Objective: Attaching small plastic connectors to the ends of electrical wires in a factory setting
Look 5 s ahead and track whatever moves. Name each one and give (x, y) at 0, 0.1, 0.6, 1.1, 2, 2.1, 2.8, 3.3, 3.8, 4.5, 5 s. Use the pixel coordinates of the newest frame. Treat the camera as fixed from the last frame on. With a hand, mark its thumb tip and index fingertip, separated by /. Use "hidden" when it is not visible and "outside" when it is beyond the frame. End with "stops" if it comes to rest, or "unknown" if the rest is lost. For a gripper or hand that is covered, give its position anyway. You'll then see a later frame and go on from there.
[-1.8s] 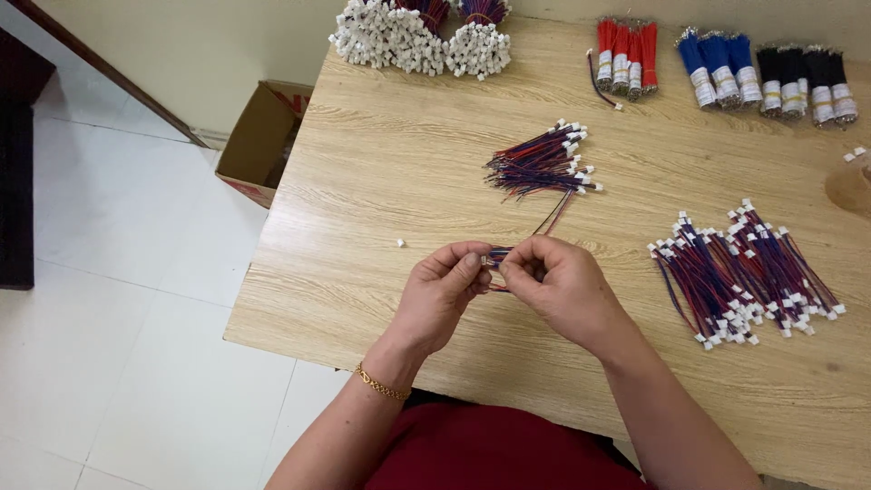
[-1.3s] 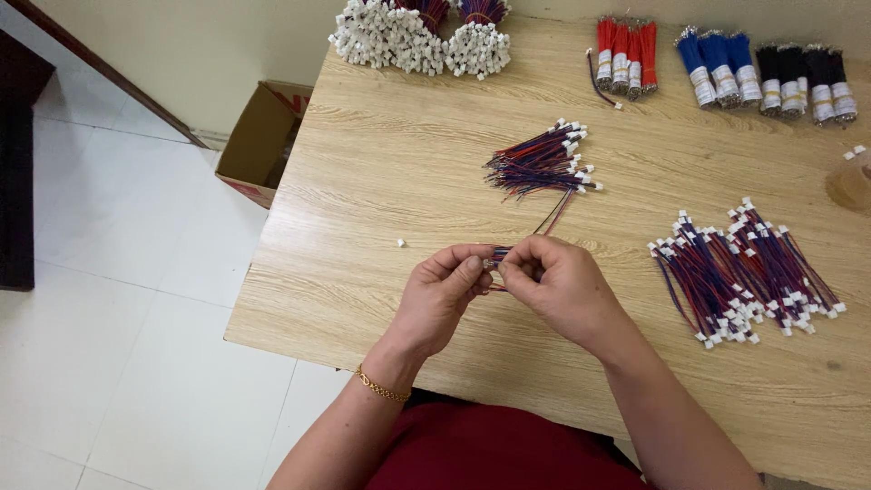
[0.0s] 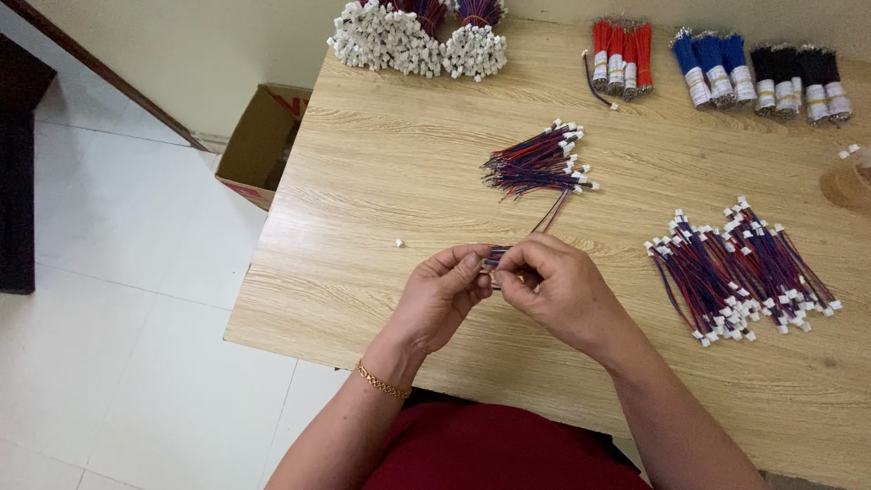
red and blue wire lead with white plug: hidden hidden hidden hidden (561, 170) (541, 185) (525, 227) (496, 245) (507, 243) (500, 236) (479, 283)
left hand: (476, 256)/(487, 251) (477, 255)/(488, 251) (480, 257)/(490, 252) (486, 258)/(488, 253) (491, 217)/(490, 178) (538, 217)/(528, 161) (464, 236)/(472, 238) (493, 254)/(490, 258) (484, 243)/(486, 231) (480, 241)/(485, 242) (467, 284)/(468, 281)
right hand: (499, 276)/(504, 273) (499, 274)/(505, 272) (505, 270)/(509, 270) (525, 244)/(526, 237) (593, 176)/(593, 164) (564, 201)/(560, 189) (585, 223)/(578, 208) (503, 250)/(502, 246) (511, 253)/(513, 254) (512, 243)/(511, 247) (484, 288)/(484, 285)

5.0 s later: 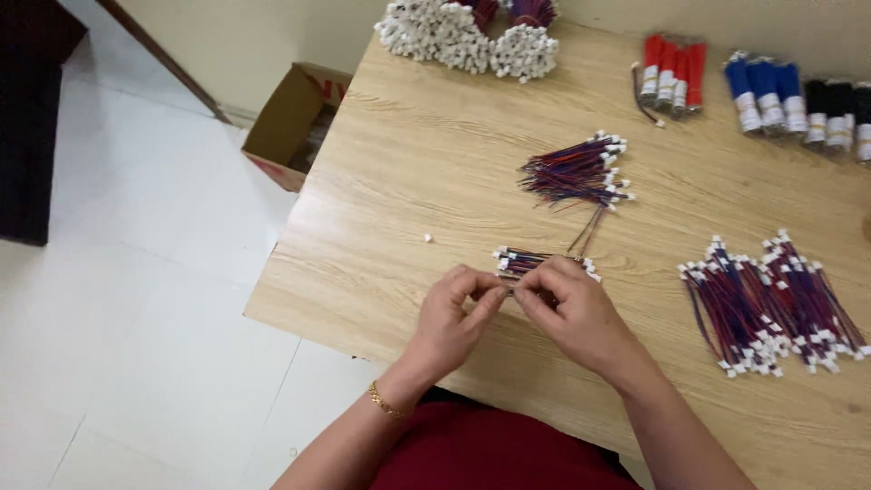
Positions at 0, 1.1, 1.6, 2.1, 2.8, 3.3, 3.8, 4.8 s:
red and blue wire lead with white plug: (514, 290) (522, 280) (525, 280) (525, 277) (529, 275) (530, 273) stops
small white plastic connector: (427, 238) (466, 265) (513, 275) (511, 270) (514, 271) stops
left hand: (502, 289)/(503, 286) (470, 252)/(473, 250) (506, 271)/(515, 268) (504, 269)/(514, 258) (508, 269)/(516, 258) (512, 268)/(518, 257) stops
right hand: (519, 295)/(518, 292) (526, 288)/(527, 281) (530, 290)/(537, 289) (531, 294)/(536, 295) (532, 293)/(537, 292) (534, 284)/(538, 287) stops

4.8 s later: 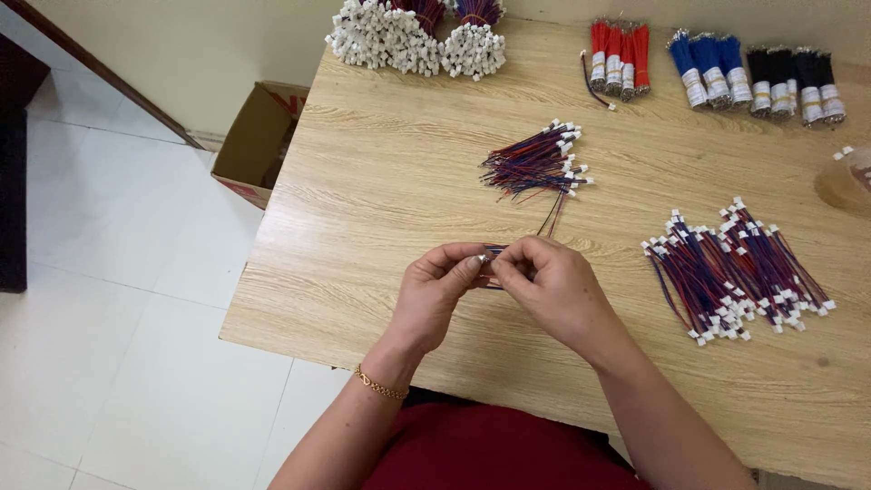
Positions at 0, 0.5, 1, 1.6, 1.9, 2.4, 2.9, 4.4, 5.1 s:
red and blue wire lead with white plug: hidden hidden hidden hidden hidden hidden hidden (527, 219) (527, 237)
left hand: (478, 259)/(483, 248) (483, 266)/(486, 256) (485, 265)/(490, 255) (478, 254)/(483, 246) (476, 257)/(482, 249) (482, 258)/(487, 248) (486, 265)/(489, 255) (517, 238)/(511, 193) (472, 248)/(475, 251)
right hand: (498, 272)/(501, 273) (493, 267)/(497, 269) (497, 267)/(506, 272) (493, 269)/(490, 260) (496, 270)/(503, 270) (507, 257)/(513, 266) (498, 268)/(501, 263) (543, 233)/(539, 221) (579, 233)/(579, 219)

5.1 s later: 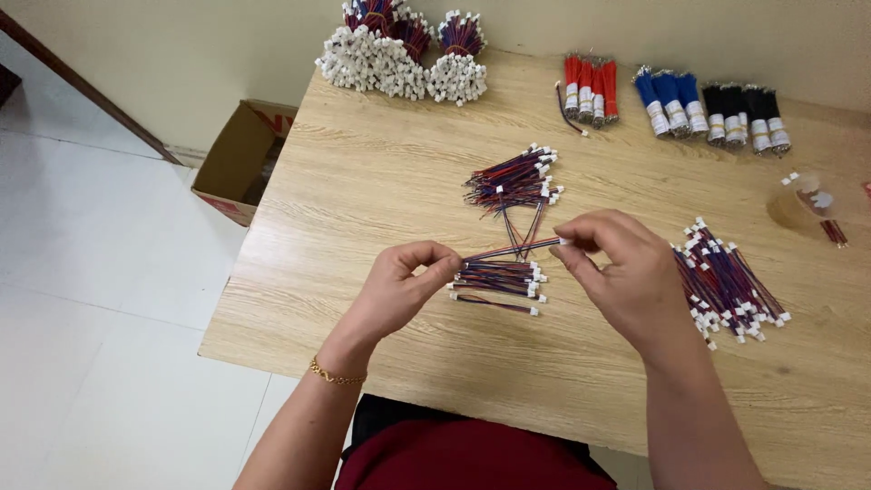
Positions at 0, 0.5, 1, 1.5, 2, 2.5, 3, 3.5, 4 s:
red and blue wire lead with white plug: (513, 250) (487, 267) (485, 256) (486, 257) (487, 257) (486, 252) (472, 299) (535, 285) (555, 274)
small batch of wires with plugs on both ends: (498, 282) (498, 282) (498, 282) (498, 282) (498, 282) (498, 282) (498, 282) (498, 282) (532, 252)
left hand: (460, 261)/(464, 265) (483, 279)/(480, 280) (461, 255)/(468, 249) (471, 254)/(475, 253) (473, 253)/(477, 254) (470, 254)/(476, 255) (461, 299)/(463, 301) (432, 250)/(434, 240) (463, 253)/(466, 240)
right hand: (561, 246)/(562, 234) (496, 274)/(495, 272) (500, 268)/(499, 270) (496, 266)/(497, 267) (495, 264)/(497, 263) (495, 261)/(494, 259) (475, 305)/(476, 305) (543, 289)/(540, 290) (558, 280)/(555, 276)

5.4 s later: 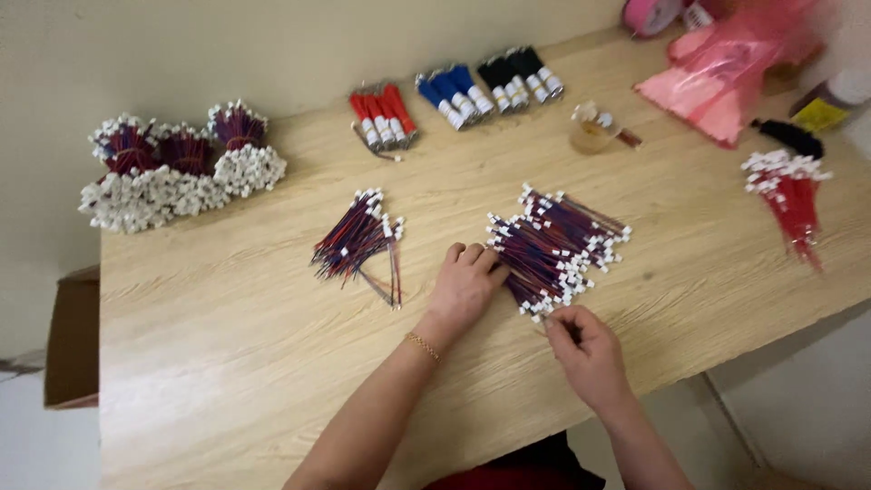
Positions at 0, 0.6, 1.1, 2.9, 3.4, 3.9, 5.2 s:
red and blue wire lead with white plug: (547, 320) (430, 332) (422, 295) (417, 289) stops
pink plastic bag of white connectors: (735, 54) (735, 54) (735, 54) (743, 39) (762, 9) hidden (298, 370)
left hand: (501, 277)/(502, 272) (360, 396)/(361, 389) (377, 300)/(344, 284) unknown
right hand: (551, 325)/(548, 327) (437, 342)/(437, 346) (421, 300)/(423, 298) outside outside unknown

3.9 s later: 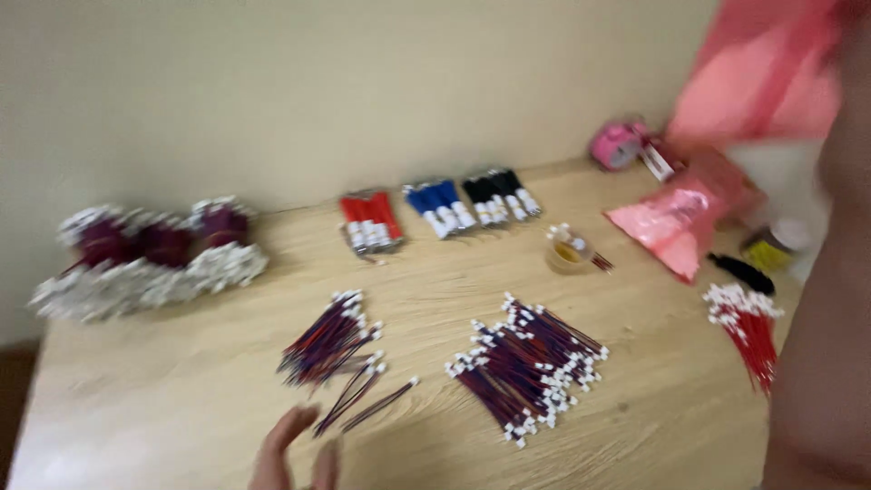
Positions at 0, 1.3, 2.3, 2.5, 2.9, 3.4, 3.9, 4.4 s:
left hand: (332, 442)/(302, 407) (337, 484)/(336, 435) outside/(371, 447) outside/(372, 442) outside/(373, 442) outside/(383, 445) outside/(401, 443) (376, 465)/(356, 431)

